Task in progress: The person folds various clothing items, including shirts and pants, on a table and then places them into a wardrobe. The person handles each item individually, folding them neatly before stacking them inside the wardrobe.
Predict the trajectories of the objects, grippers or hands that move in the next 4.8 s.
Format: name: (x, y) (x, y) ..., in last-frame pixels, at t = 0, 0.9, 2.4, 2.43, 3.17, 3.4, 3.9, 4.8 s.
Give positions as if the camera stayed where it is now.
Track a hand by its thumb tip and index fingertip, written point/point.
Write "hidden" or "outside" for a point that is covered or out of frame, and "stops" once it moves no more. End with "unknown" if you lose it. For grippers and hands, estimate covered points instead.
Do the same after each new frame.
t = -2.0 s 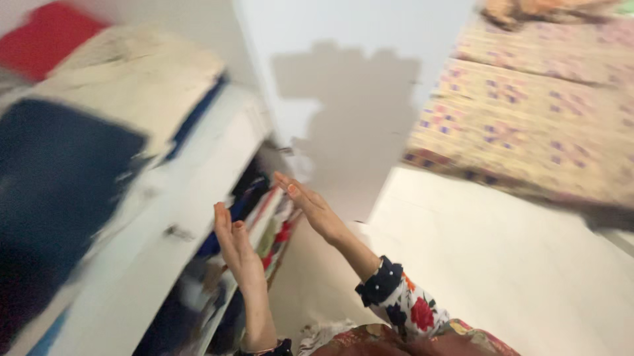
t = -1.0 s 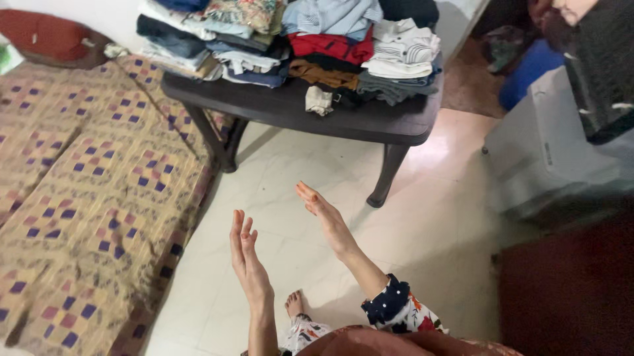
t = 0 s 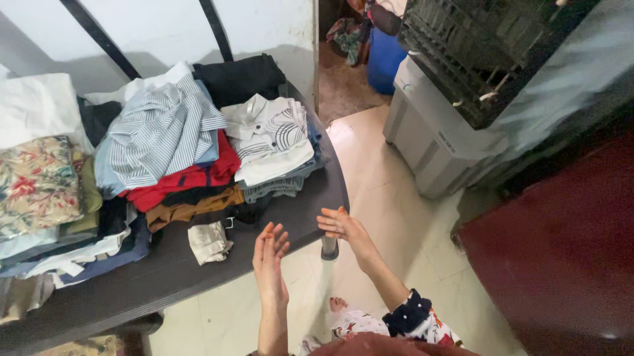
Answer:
white shirt with black curved lines: (266, 127) (259, 93) (306, 34) (305, 31) (250, 99) (245, 91) (248, 102) (244, 68)
plain white folded shirt: (275, 165) (275, 165) (275, 165) (275, 165) (275, 165) hidden hidden (284, 113)
left hand: (269, 237)/(271, 224) (254, 112)/(245, 106) (270, 109)/(267, 106) (265, 113)/(264, 110) (251, 110)/(236, 132) (253, 113)/(243, 142) (256, 123)/(253, 150) (279, 79)/(279, 69)
right hand: (342, 209)/(324, 211) (330, 101)/(317, 115) (316, 36)/(304, 28) (314, 34)/(302, 26) (243, 91)/(236, 85) (236, 83)/(231, 66) (238, 99)/(230, 95) (235, 62)/(222, 62)

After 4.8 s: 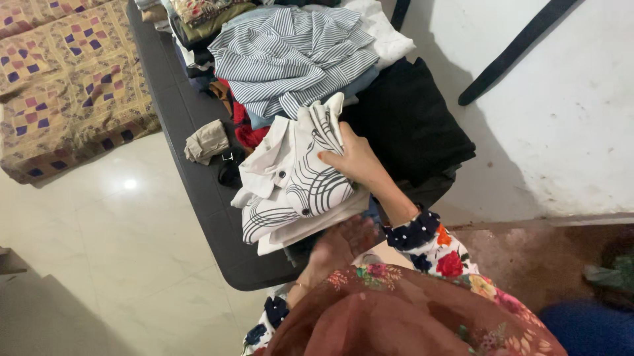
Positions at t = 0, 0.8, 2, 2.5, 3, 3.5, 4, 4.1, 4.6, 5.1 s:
white shirt with black curved lines: (295, 176) (322, 233) outside outside outside hidden hidden hidden hidden hidden
plain white folded shirt: (312, 227) (250, 230) outside outside outside hidden hidden hidden hidden hidden
left hand: (337, 223)/(360, 219) (274, 252)/(282, 238) outside outside outside unknown
right hand: (322, 155)/(332, 134) (360, 217)/(363, 193) outside outside outside unknown

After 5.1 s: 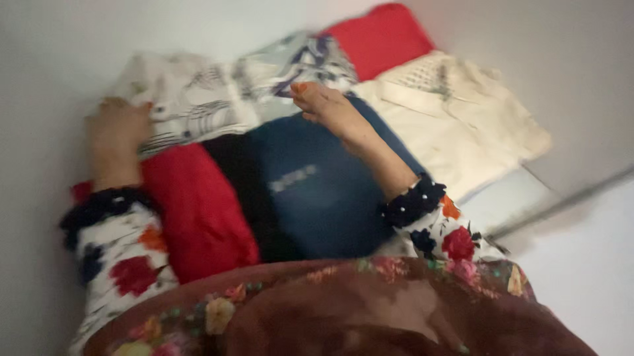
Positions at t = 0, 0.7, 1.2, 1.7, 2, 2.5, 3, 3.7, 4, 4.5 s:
left hand: (153, 108)/(134, 98) outside unknown
right hand: (308, 87)/(297, 85) outside unknown

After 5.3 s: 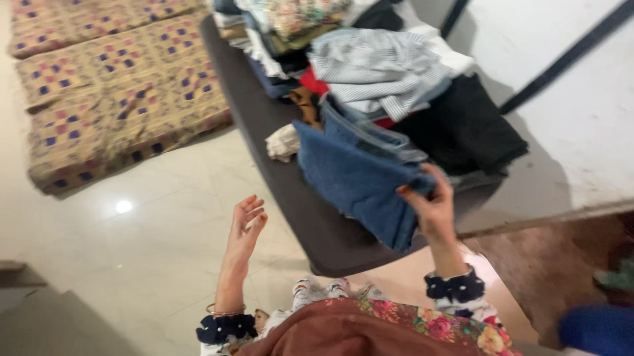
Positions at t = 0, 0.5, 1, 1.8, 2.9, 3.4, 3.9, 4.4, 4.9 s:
folded blue jeans: (362, 183) (176, 326) outside outside hidden hidden hidden hidden hidden
left hand: (263, 212)/(256, 196) (116, 330)/(167, 299) outside outside unknown
right hand: (402, 189)/(414, 167) (231, 228)/(228, 231) (121, 311)/(134, 316) outside unknown

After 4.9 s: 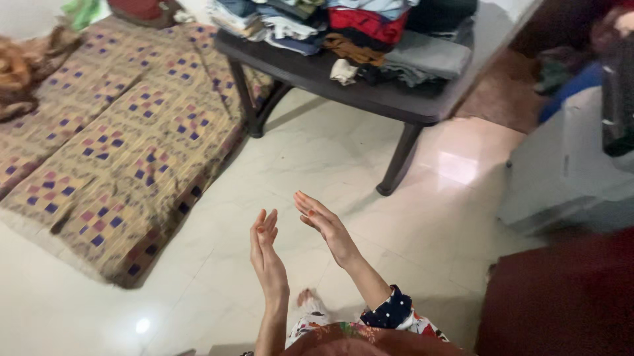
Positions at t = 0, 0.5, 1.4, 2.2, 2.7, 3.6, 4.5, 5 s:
grey pants with black belt: (424, 59) (424, 59) (437, 71) (435, 65) (443, 55) (391, 279) outside hidden
left hand: (259, 231)/(262, 211) (338, 131)/(350, 131) (413, 95)/(405, 113) (414, 102)/(409, 106) (387, 138)/(398, 139) outside/(377, 337) outside outside
right hand: (310, 210)/(299, 194) (401, 142)/(391, 136) (462, 104)/(464, 98) (433, 107)/(432, 77) (448, 67)/(441, 53) (354, 221)/(342, 227) outside unknown

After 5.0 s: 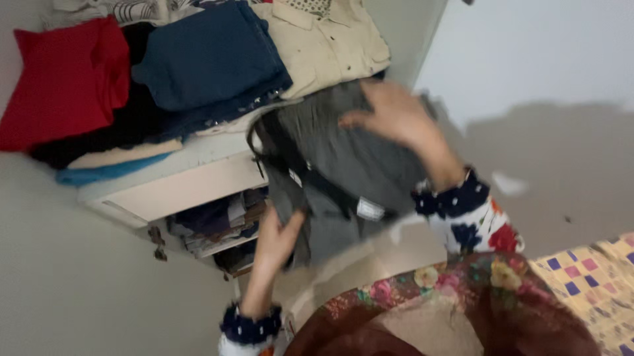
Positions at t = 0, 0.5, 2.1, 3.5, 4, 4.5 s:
grey pants with black belt: (342, 168) (304, 2) (306, 10) hidden hidden hidden
left hand: (299, 215)/(292, 197) (278, 27)/(258, 15) (285, 125)/(292, 112) outside outside unknown

